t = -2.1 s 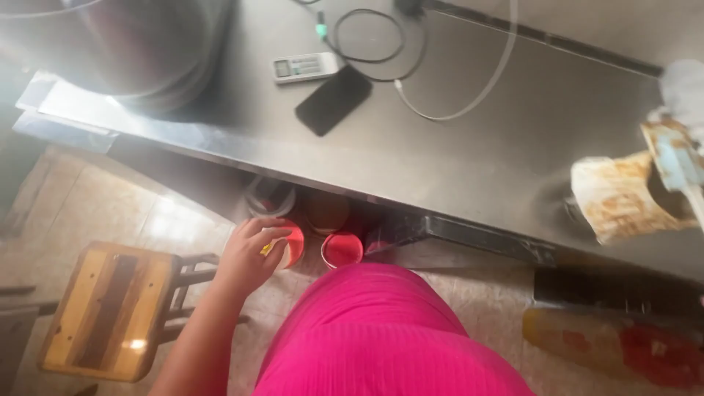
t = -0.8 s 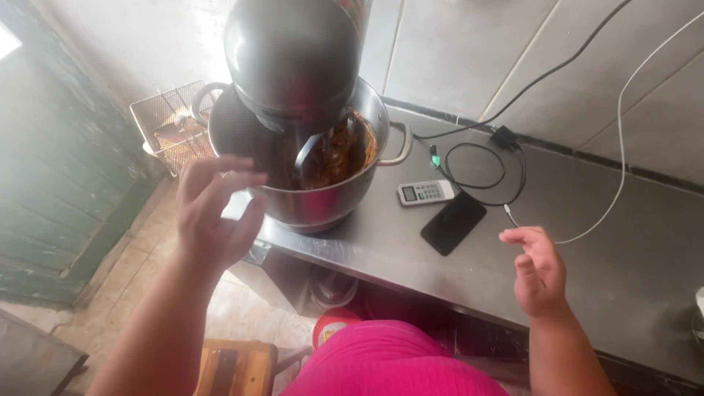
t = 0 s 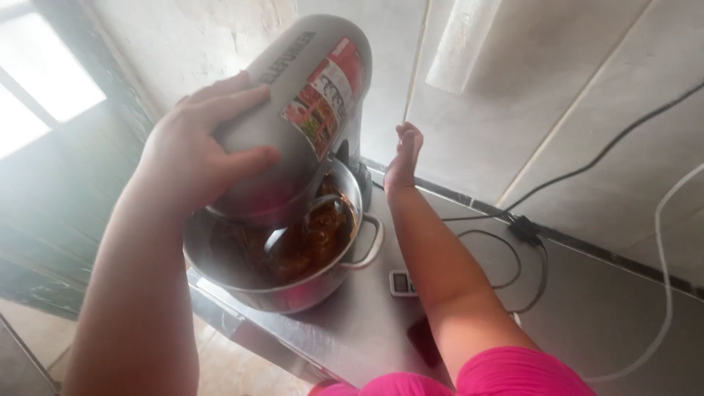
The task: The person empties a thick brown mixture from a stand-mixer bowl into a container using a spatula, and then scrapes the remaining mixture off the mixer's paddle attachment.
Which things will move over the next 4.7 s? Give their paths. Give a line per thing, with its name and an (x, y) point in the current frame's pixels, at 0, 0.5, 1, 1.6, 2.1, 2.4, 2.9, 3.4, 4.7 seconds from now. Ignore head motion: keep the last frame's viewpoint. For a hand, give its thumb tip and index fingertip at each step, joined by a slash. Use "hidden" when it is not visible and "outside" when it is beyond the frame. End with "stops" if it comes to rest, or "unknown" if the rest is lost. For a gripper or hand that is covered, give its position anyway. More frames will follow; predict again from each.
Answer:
grey stand mixer head: (295, 116) (284, 108) (272, 102) (283, 41) (279, 45) (278, 64) (287, 50) stops
metal mixer paddle attachment: (308, 233) (308, 233) (308, 233) (308, 233) (308, 233) (308, 233) (317, 210) (316, 209) (315, 255)
left hand: (270, 154)/(265, 89) (256, 166)/(262, 99) (230, 142)/(244, 110) outside/(210, 10) outside outside/(284, 25) outside (318, 15)/outside (278, 127)/(234, 25)
right hand: (411, 133)/(406, 125) (319, 140)/(317, 138) (321, 149)/(324, 141) (321, 133)/(333, 122) (357, 151)/(376, 134) (270, 194)/(303, 146) (309, 167)/(323, 160) (305, 175)/(308, 160) (322, 253)/(318, 232)

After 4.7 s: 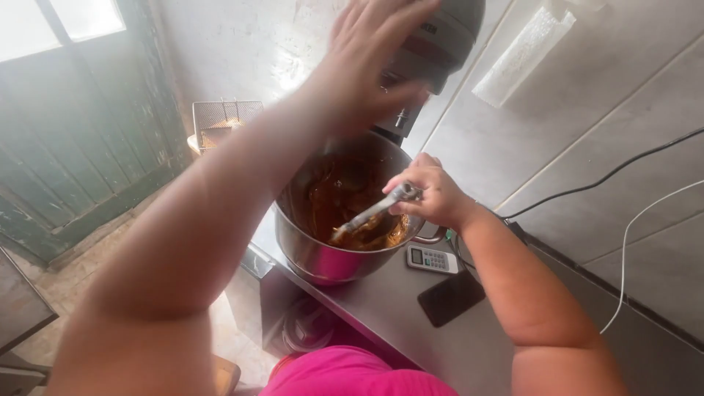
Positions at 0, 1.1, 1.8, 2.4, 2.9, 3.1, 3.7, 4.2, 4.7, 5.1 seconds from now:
steel mixing bowl with handles: (347, 207) (347, 208) (354, 247) (379, 321) outside outside outside outside outside outside
metal mixer paddle attachment: (372, 215) (364, 256) (358, 307) (416, 307) outside outside outside outside (634, 374) outside
left hand: (423, 92)/(436, 6) (282, 246)/(275, 223) (295, 207)/(290, 189) (313, 304)/(286, 296) outside outside outside (626, 395)/(631, 386) (621, 369)/(623, 357) outside
right hand: (389, 210)/(387, 193) (378, 259)/(384, 240) (376, 323)/(391, 306) (441, 355)/(444, 346) outside outside outside outside (648, 386)/(657, 381) outside/(652, 391)

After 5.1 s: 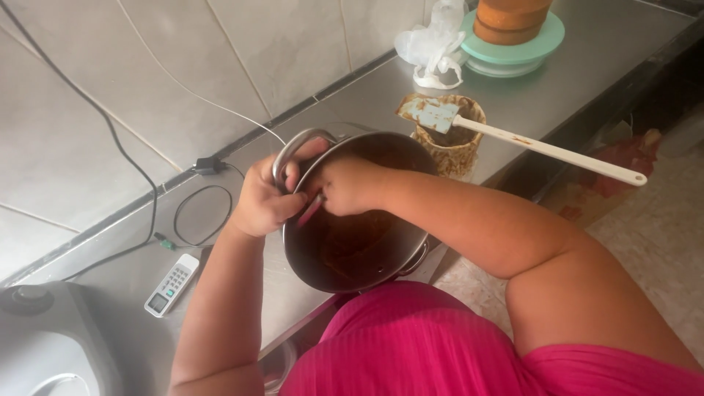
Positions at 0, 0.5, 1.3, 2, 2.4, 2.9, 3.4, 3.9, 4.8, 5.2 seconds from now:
steel mixing bowl with handles: (359, 212) (363, 206) (357, 212) (357, 204) (352, 194) (356, 203) (353, 194) (350, 193) (342, 204) (342, 207)
metal mixer paddle attachment: (312, 209) (351, 235) (323, 221) (338, 228) (352, 193) (330, 199) (337, 160) (361, 155) (339, 143) (317, 159)
left hand: (306, 202)/(287, 195) (307, 189)/(293, 187) (297, 193)/(277, 190) (293, 190)/(275, 188) (304, 181)/(288, 185) (309, 193)/(295, 195) (311, 194)/(299, 195) (302, 196)/(290, 199) (290, 208)/(276, 207) (294, 201)/(279, 198)
right hand: (314, 198)/(297, 201) (350, 227)/(357, 230) (324, 213)/(327, 211) (345, 215)/(344, 221) (363, 203)/(366, 207) (327, 190)/(331, 196) (342, 170)/(335, 164) (359, 180)/(362, 173) (334, 165)/(339, 154) (325, 170)/(316, 172)

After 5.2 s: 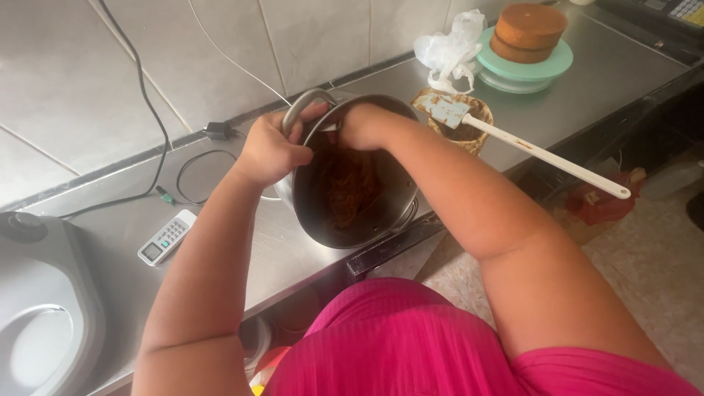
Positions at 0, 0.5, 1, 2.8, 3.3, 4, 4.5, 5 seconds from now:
steel mixing bowl with handles: (352, 172) (351, 172) (347, 162) hidden hidden (333, 157) (347, 162) (346, 170)
metal mixer paddle attachment: (330, 132) (338, 162) (356, 192) (364, 183) (364, 183) (364, 183) (366, 186) (352, 188)
white spatula with pale blue blade: (519, 145) (519, 145) (519, 145) (572, 17) (563, 28) (578, 40) stops
right hand: (339, 140)/(328, 142) (350, 166)/(339, 160) (379, 198)/(369, 200) (606, 55)/(607, 48) (600, 71)/(611, 50) (544, 112)/(541, 100) (415, 194)/(392, 188) (369, 185)/(360, 173)

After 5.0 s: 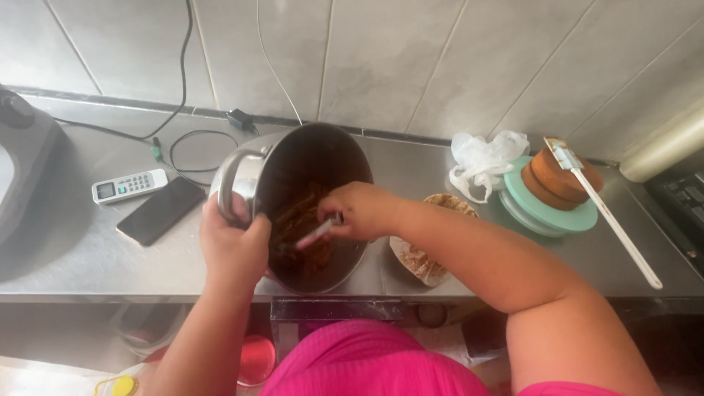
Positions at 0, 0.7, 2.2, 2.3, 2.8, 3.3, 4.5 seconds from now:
steel mixing bowl with handles: (308, 209) (431, 120) (550, 107) (548, 109) (525, 108) (523, 111) (528, 106)
metal mixer paddle attachment: (308, 229) (419, 154) hidden hidden (512, 164) (521, 179) (496, 161)
left hand: (258, 223)/(243, 218) (378, 205)/(370, 212) (501, 148)/(495, 177) (490, 154)/(489, 176) (465, 160)/(478, 169) (462, 173)/(478, 177) (471, 165)/(488, 168)
right hand: (327, 235)/(324, 219) (438, 157)/(446, 141) (527, 133)/(523, 131) (524, 138)/(519, 137) (540, 152)/(531, 166) (542, 184)/(533, 190) (503, 138)/(499, 147)

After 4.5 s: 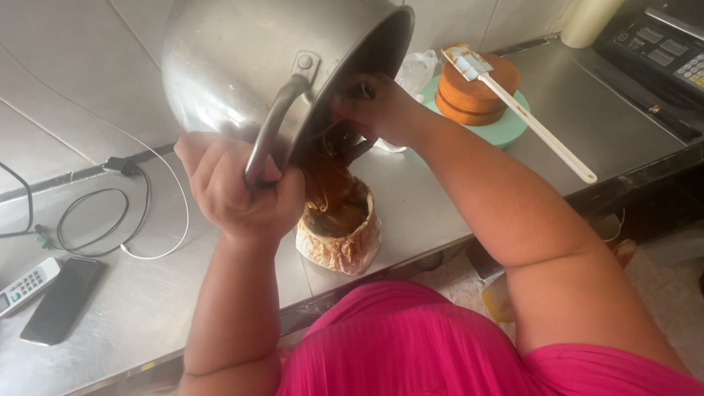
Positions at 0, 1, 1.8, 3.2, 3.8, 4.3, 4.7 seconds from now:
steel mixing bowl with handles: (284, 79) (224, 99) (208, 99) (136, 266) (119, 264) (115, 271) (116, 277)
metal mixer paddle attachment: (343, 130) (354, 175) (342, 155) (347, 225) (376, 219) (412, 211) (367, 143)
left hand: (260, 173)/(261, 178) (242, 180)/(234, 190) (239, 179)/(238, 192) (80, 336)/(1, 341) (68, 339)/(24, 360) (64, 355)/(52, 385) (62, 355)/(44, 382)
right hand: (332, 104)/(340, 113) (389, 179)/(393, 167) (366, 151)/(371, 148) (380, 257)/(376, 245) (393, 258)/(396, 250) (442, 246)/(441, 236) (405, 111)/(411, 108)

